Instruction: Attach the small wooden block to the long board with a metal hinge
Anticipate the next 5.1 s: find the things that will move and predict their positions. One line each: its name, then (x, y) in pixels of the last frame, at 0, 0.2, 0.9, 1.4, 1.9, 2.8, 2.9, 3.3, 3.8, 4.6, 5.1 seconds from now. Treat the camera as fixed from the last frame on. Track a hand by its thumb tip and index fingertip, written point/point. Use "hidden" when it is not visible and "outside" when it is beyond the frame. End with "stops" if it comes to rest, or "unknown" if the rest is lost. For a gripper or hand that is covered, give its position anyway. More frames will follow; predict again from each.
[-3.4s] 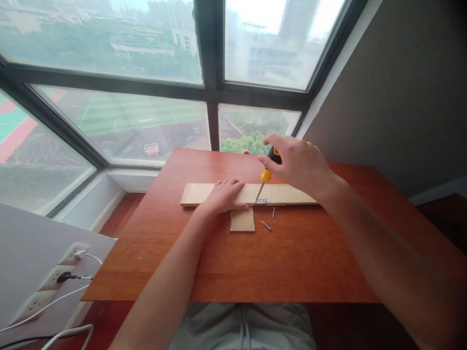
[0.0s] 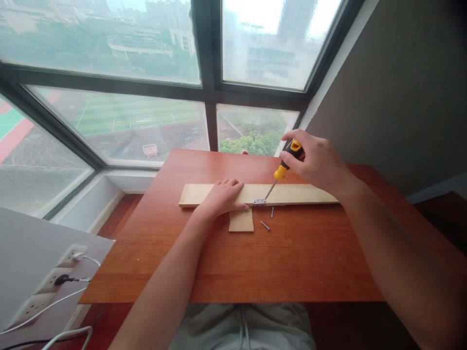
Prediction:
right hand: (283, 154)/(281, 142) (286, 156)/(285, 144) (280, 157)/(283, 149) (281, 160)/(276, 143) (281, 161)/(270, 145) (278, 160)/(275, 142) (277, 158)/(277, 143) (279, 159)/(277, 139) (281, 158)/(279, 147) (278, 163)/(272, 144) (282, 162)/(273, 141)

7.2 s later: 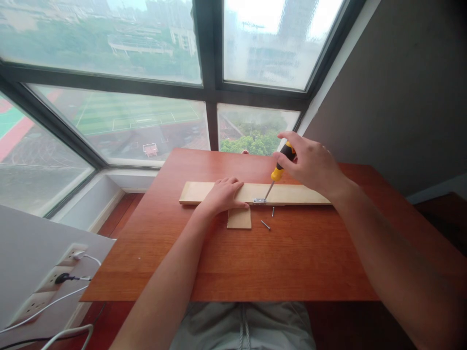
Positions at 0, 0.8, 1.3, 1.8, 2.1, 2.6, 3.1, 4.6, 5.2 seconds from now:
right hand: (277, 155)/(277, 139) (277, 154)/(281, 140) (277, 154)/(276, 139) (279, 160)/(270, 142) (276, 154)/(282, 141) (278, 153)/(278, 141) (278, 156)/(272, 142) (275, 154)/(282, 142) (270, 153)/(288, 146)

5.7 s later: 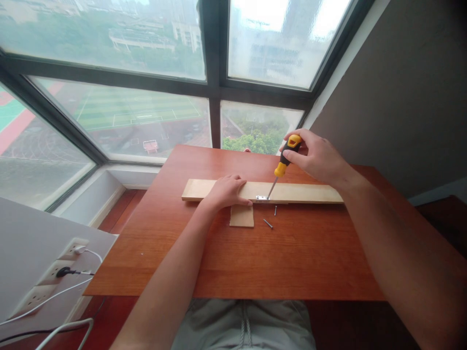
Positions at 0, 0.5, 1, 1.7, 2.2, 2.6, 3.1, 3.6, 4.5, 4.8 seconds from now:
right hand: (283, 154)/(284, 143) (281, 154)/(286, 145) (283, 149)/(285, 139) (276, 152)/(279, 142) (280, 151)/(282, 141) (273, 154)/(279, 141) (274, 152)/(278, 141) (277, 151)/(278, 141) (282, 148)/(283, 144) (286, 149)/(283, 140)

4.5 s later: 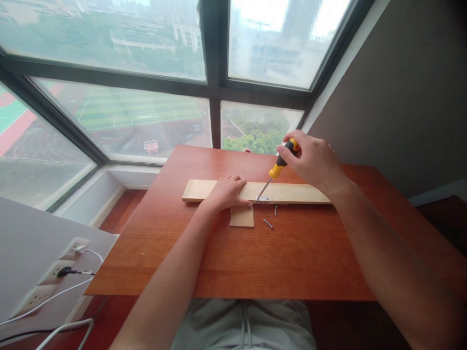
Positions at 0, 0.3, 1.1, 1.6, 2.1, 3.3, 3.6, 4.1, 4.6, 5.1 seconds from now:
right hand: (282, 149)/(284, 144) (286, 150)/(283, 141) (276, 151)/(279, 140) (271, 152)/(275, 142) (271, 152)/(270, 142) (264, 157)/(272, 145) (275, 160)/(264, 137) (266, 154)/(270, 137) (269, 156)/(270, 142) (265, 155)/(274, 145)

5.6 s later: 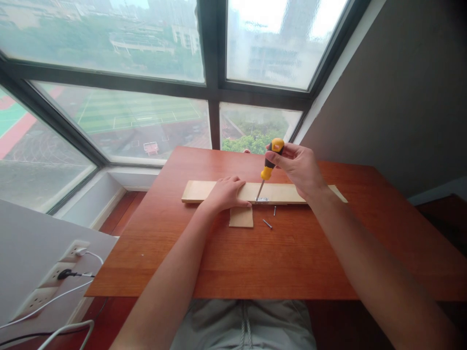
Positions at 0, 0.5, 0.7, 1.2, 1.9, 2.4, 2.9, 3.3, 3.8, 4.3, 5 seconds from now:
right hand: (265, 155)/(268, 150) (267, 153)/(268, 157) (268, 153)/(267, 163) (265, 161)/(268, 150) (267, 162)/(271, 143) (272, 157)/(272, 136) (268, 155)/(260, 135) (266, 154)/(265, 135) (261, 154)/(269, 146) (266, 158)/(270, 143) (269, 159)/(267, 142)

